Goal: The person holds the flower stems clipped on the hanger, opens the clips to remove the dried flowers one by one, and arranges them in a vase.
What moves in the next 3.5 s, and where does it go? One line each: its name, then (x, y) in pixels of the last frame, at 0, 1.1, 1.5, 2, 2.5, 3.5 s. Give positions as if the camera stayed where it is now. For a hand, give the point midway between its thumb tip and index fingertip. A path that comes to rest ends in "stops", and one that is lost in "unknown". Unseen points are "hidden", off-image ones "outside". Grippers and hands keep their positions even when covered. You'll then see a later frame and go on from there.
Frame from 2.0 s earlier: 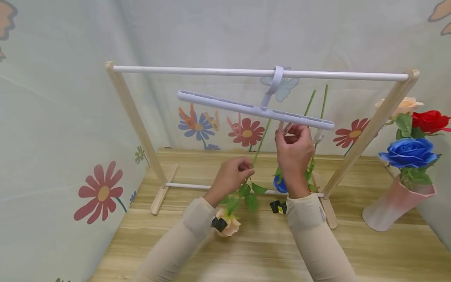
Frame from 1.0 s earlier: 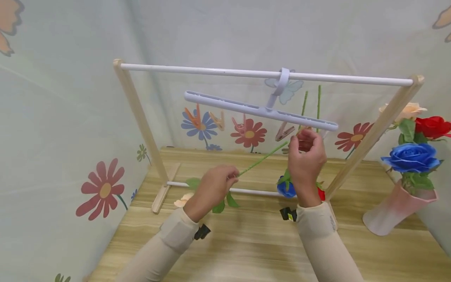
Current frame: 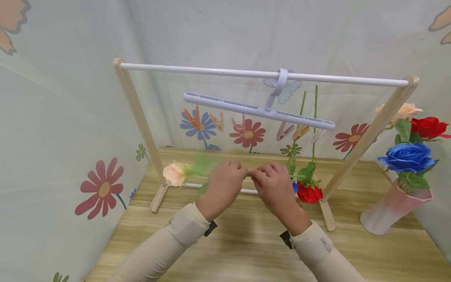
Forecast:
peach rose with green stem: (179, 174) (200, 156) (228, 136) (233, 150) (231, 158) (285, 135)
left hand: (240, 174) (257, 178) (268, 184) (271, 173) (280, 147) unknown
right hand: (246, 175) (262, 170) (286, 162) (300, 165) (302, 166) (331, 165)

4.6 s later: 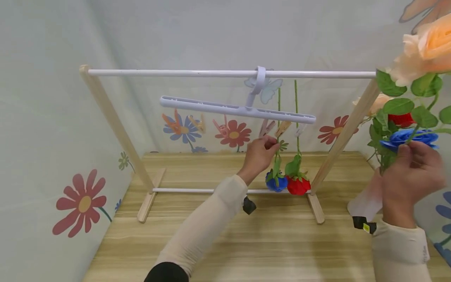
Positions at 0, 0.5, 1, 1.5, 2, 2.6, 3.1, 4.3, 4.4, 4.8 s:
peach rose with green stem: hidden (422, 73) (409, 115) (395, 159) stops
blue rose with green stem: hidden (272, 186) (271, 189) (271, 192) (274, 199) (276, 204) (277, 205) (270, 204) (269, 206) (248, 208)

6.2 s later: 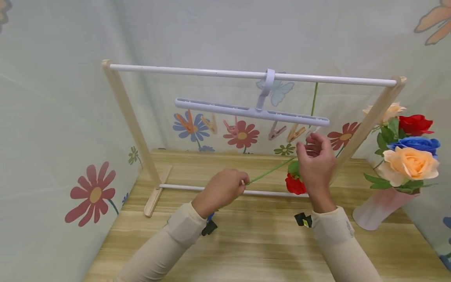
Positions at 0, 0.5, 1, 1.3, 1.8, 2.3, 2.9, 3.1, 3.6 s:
blue rose with green stem: (211, 215) (198, 187) (205, 183) (210, 179) (237, 169) (277, 154) (372, 109) (419, 89) (436, 84)
left hand: (242, 184) (248, 178) (255, 181) (261, 178) (266, 177) (256, 164) (269, 154) (271, 150) (274, 136)
right hand: (298, 138) (271, 164) (261, 182) (266, 183) (289, 187) (323, 180) (381, 156) (400, 150) (420, 142)

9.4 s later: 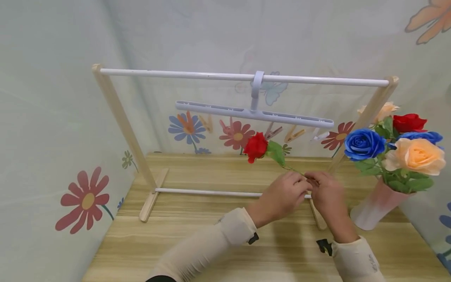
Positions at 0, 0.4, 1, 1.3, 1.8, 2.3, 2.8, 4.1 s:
red rose with green stem: (258, 148) (306, 131) (384, 95) (445, 76) outside outside outside (414, 149)
left hand: (300, 186) (311, 200) (328, 202) (335, 206) (361, 196) (375, 190) (377, 186) (374, 189)
right hand: (302, 175) (335, 166) (381, 154) (399, 148) (406, 141) (410, 146) (400, 152) (389, 170)

